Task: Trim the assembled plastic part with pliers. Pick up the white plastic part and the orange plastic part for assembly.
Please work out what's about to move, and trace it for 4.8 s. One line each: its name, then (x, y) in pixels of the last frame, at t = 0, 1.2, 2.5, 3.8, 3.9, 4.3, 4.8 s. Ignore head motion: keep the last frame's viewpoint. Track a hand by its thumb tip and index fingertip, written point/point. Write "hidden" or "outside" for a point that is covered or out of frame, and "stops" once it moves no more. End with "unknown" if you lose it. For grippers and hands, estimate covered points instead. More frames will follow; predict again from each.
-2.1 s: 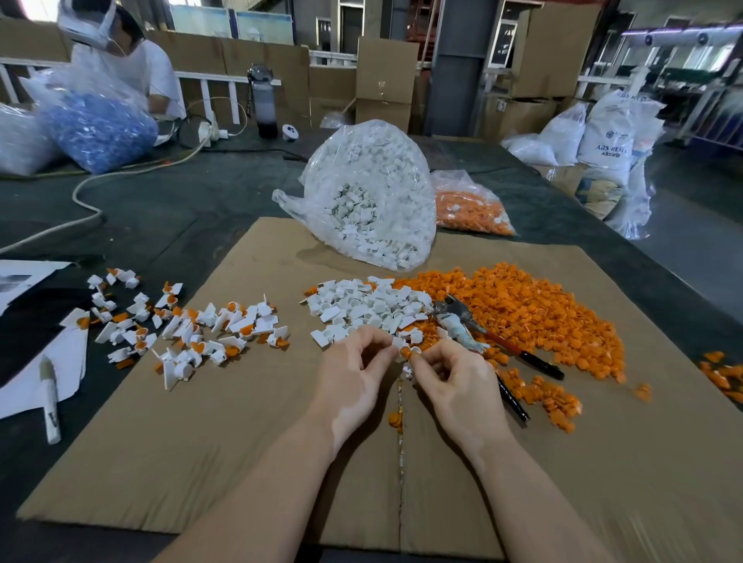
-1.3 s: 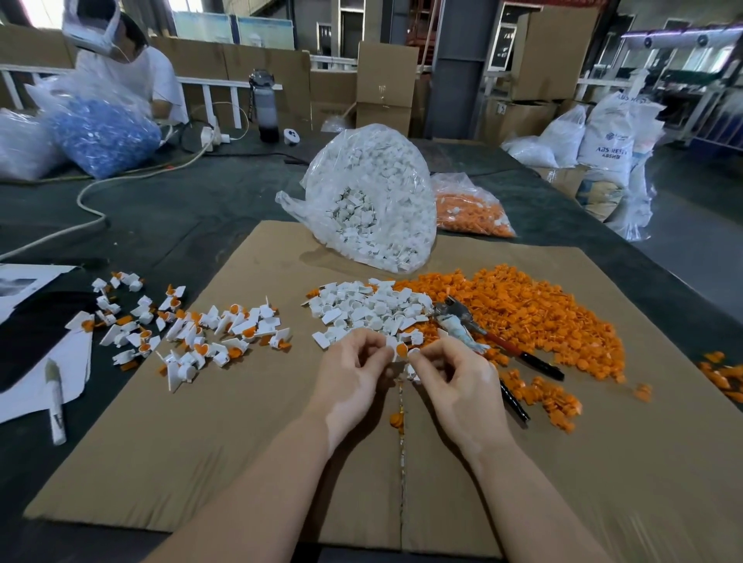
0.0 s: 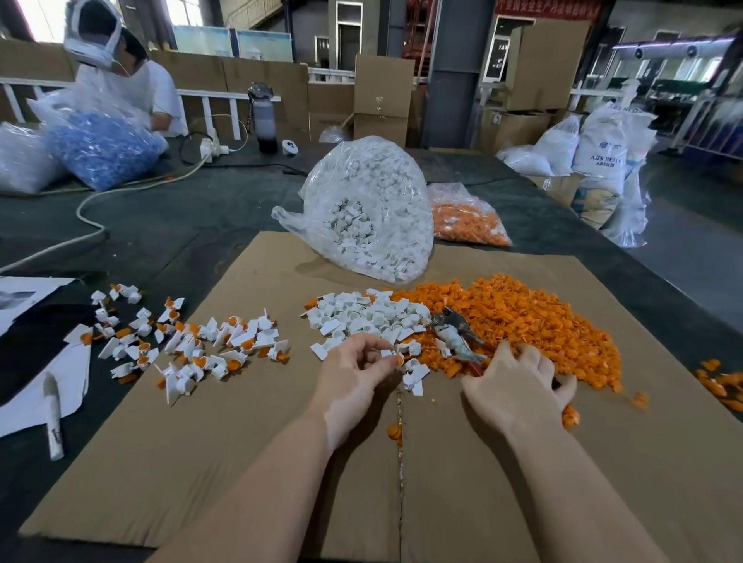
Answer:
red and black pliers: (474, 355) (425, 371) (477, 356) (486, 358) stops
assembled white and orange plastic part: (392, 358) (378, 346) (390, 356) (400, 367) (397, 364) (396, 362) (287, 348)
left hand: (395, 354)/(395, 348) (377, 342)/(375, 333) (381, 345)/(395, 330) (410, 376)/(412, 349) (408, 376)/(409, 349) (405, 369)/(409, 346) (289, 341)/(297, 333)
right hand: (472, 368)/(498, 347) (416, 378)/(432, 394) (454, 358)/(495, 345) (414, 367)/(410, 365) (430, 358)/(422, 355) (424, 363)/(421, 365) (423, 370)/(417, 368)

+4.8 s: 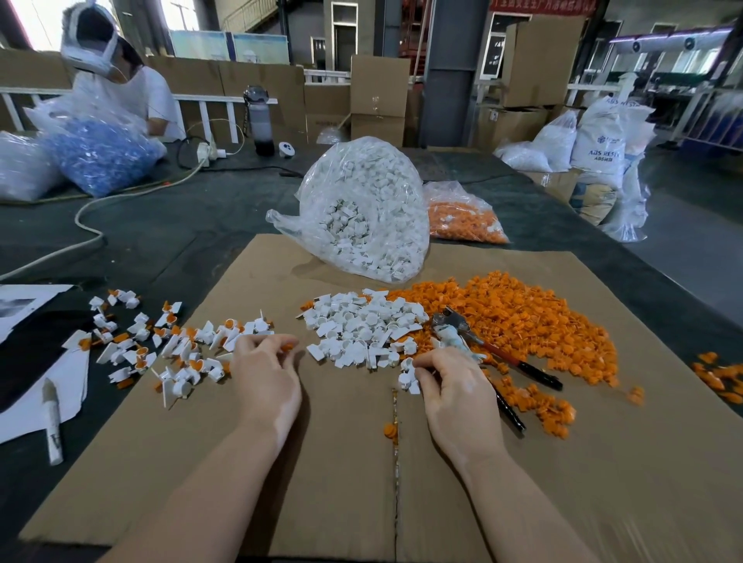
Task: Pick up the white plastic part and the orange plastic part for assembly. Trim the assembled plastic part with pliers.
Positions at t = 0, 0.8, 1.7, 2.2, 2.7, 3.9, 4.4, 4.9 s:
white plastic part: hidden (319, 349) (380, 365) (383, 371) (394, 374) (385, 369) (386, 370) (382, 359)
left hand: (285, 343)/(293, 335) (326, 341)/(321, 344) (392, 365)/(390, 367) (396, 369)/(393, 368) (398, 370)/(404, 360) (386, 362)/(389, 364) (386, 361)/(390, 361) (385, 359)/(382, 356)
right hand: (418, 368)/(412, 367) (434, 383)/(427, 365) (448, 390)/(435, 359) (427, 389)/(425, 375) (414, 364)/(407, 359) (393, 379)/(403, 386) (394, 377)/(391, 361) (458, 347)/(488, 320)

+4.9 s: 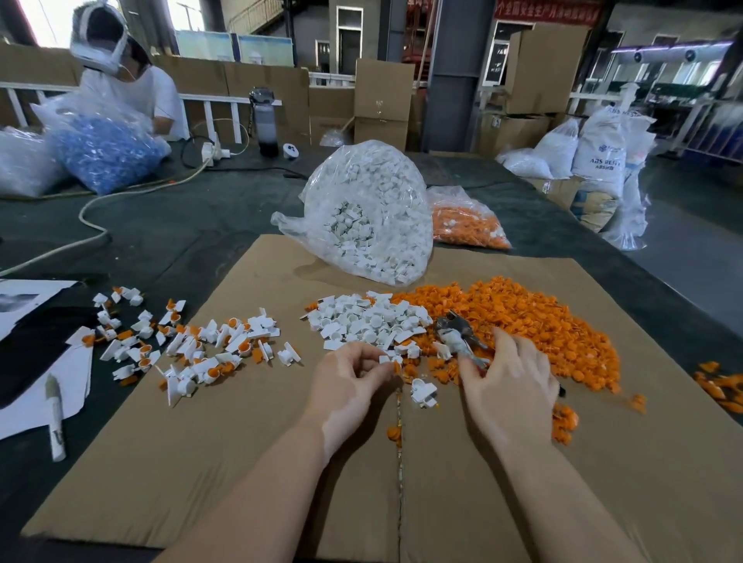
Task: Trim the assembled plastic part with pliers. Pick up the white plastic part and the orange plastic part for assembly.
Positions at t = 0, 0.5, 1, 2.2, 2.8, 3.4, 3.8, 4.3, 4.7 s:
red and black pliers: (471, 351) (474, 353) (433, 369) (479, 352) (492, 361) stops
white plastic part: (388, 361) (383, 350) (378, 341) (382, 351) (397, 363) (276, 351) (271, 376) stops
orange plastic cap: (396, 367) (391, 352) hidden (387, 363) (396, 374) (320, 369) (273, 367) stops
white plastic part: hidden hidden hidden hidden hidden (422, 392) (422, 392) (414, 387) (392, 370)
left hand: (390, 361)/(386, 358) (390, 347)/(385, 346) (385, 341)/(379, 339) (384, 346)/(386, 343) (389, 355)/(398, 352) (276, 333)/(281, 326) (403, 361)/(405, 355) (427, 391)/(424, 372) (403, 368)/(401, 370)
right hand: (463, 351)/(492, 324) (471, 360)/(495, 352) (420, 374)/(443, 389) (453, 351)/(485, 349) (419, 373)/(415, 361) (447, 379)/(450, 375) (441, 388)/(448, 380) (453, 390)/(446, 373) (449, 381)/(445, 372)

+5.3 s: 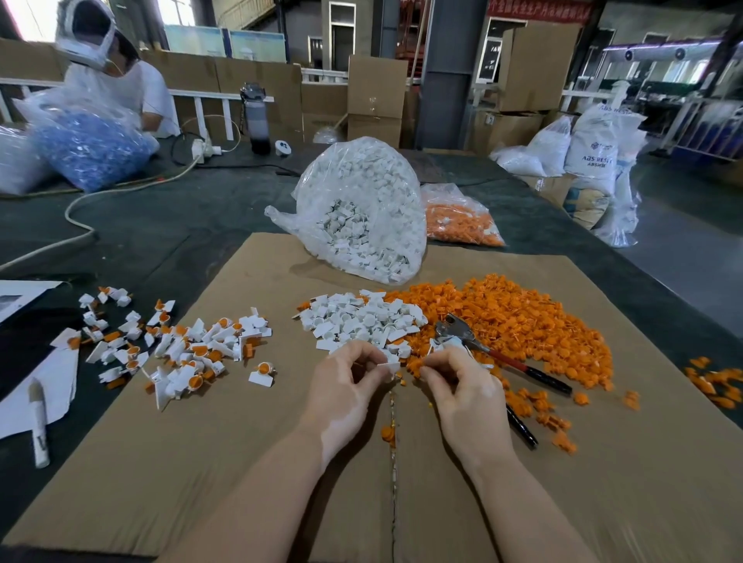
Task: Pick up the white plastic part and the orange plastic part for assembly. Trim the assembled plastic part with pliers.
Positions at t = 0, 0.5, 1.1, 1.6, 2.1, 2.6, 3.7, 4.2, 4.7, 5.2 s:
red and black pliers: (485, 361) (485, 361) (485, 361) (485, 361) (485, 361) (477, 356) (427, 382) (424, 383) (472, 359) (479, 359)
white plastic part: (390, 363) (390, 368) (396, 381) (391, 370) (390, 366) (386, 357) (373, 347) (372, 350) (388, 358) (389, 361)
orange plastic cap: (418, 367) (406, 368) (405, 383) (399, 374) (400, 373) (394, 362) hidden hidden (387, 369) (389, 371)
left hand: (389, 362)/(391, 359) (390, 364)/(395, 357) (393, 380)/(397, 373) (383, 369)/(391, 361) (396, 371)/(392, 362) (391, 357)/(384, 351) (374, 347)/(368, 343) (370, 345)/(366, 342) (375, 350)/(391, 343) (377, 351)/(390, 340)
right hand: (420, 369)/(418, 365) (410, 371)/(411, 375) (407, 388)/(420, 398) (397, 384)/(394, 354) (397, 382)/(394, 357) (475, 371)/(494, 356) (418, 383)/(426, 411) (396, 371)/(427, 398) (448, 357)/(482, 342) (429, 375)/(426, 369)

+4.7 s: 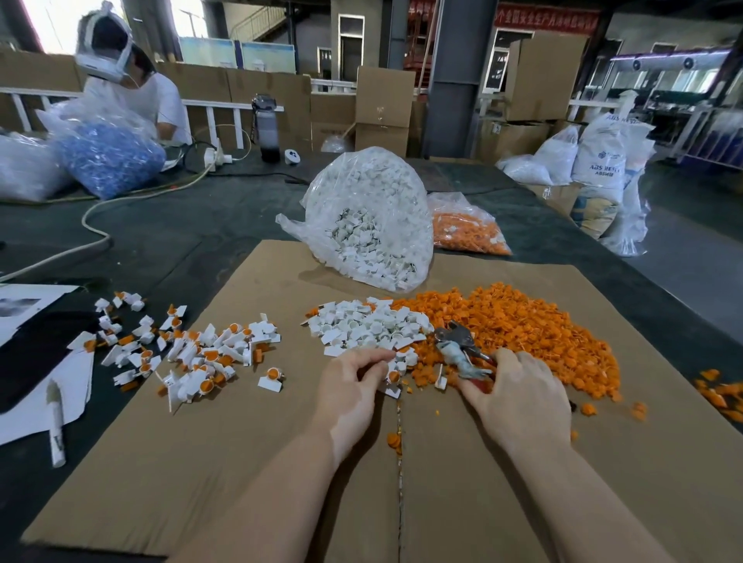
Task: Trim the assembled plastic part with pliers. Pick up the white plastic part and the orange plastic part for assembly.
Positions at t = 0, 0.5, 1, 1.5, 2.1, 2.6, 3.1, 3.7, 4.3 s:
white plastic part: (395, 366) (396, 368) (401, 375) (339, 356) (300, 367) stops
orange plastic cap: (394, 376) (396, 379) (367, 372) (340, 366) (305, 359) stops
white plastic part: hidden hidden hidden (385, 391) (387, 384) (377, 371) (389, 374) (395, 378) (412, 387)
left hand: (382, 357)/(398, 350) (384, 358)/(397, 348) (395, 368)/(402, 360) (326, 346)/(335, 339) (405, 391)/(408, 371) (381, 362)/(378, 377) (396, 367)/(396, 383) (399, 371)/(400, 383) (407, 379)/(419, 366)
right hand: (454, 366)/(489, 351) (435, 383)/(432, 377) (404, 391)/(406, 387) (429, 399)/(428, 392) (416, 387)/(420, 386) (431, 402)/(414, 370) (435, 398)/(421, 367) (429, 383)/(423, 372) (425, 383)/(423, 382)

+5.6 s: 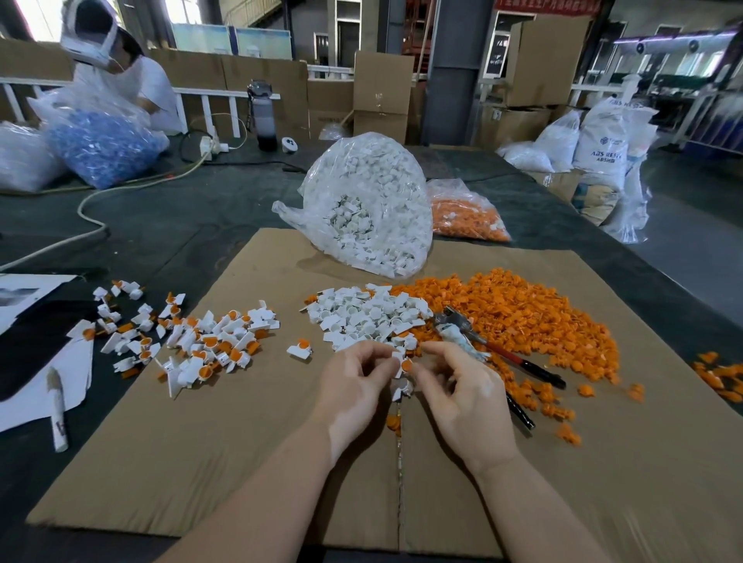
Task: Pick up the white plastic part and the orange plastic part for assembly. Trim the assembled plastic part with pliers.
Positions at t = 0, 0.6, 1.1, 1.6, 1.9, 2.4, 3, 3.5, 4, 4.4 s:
red and black pliers: (483, 354) (483, 354) (483, 354) (471, 347) (463, 346) (435, 365) (432, 370) (471, 351) (482, 352) (482, 352)
white plastic part: (398, 362) (399, 361) (395, 351) (387, 338) (384, 332) (380, 333) (378, 335) (392, 347) (399, 353) (366, 346)
orange plastic cap: (406, 366) (407, 366) (403, 357) (395, 340) (392, 331) hidden hidden (393, 358) (378, 358) (366, 358)
left hand: (398, 355)/(404, 356) (400, 355)/(406, 357) (401, 353)/(396, 351) (395, 336)/(387, 335) (393, 331)/(384, 333) (384, 333)/(380, 335) (382, 332)/(382, 337) (381, 339)/(390, 330) (401, 362)/(406, 338) (355, 340)/(366, 330)
right hand: (413, 366)/(416, 347) (409, 371)/(406, 352) (433, 352)/(444, 329) (465, 356)/(499, 343) (449, 346)/(467, 359) (430, 381)/(436, 392) (414, 385)/(440, 385) (446, 355)/(486, 334) (409, 362)/(404, 361) (429, 358)/(418, 351)

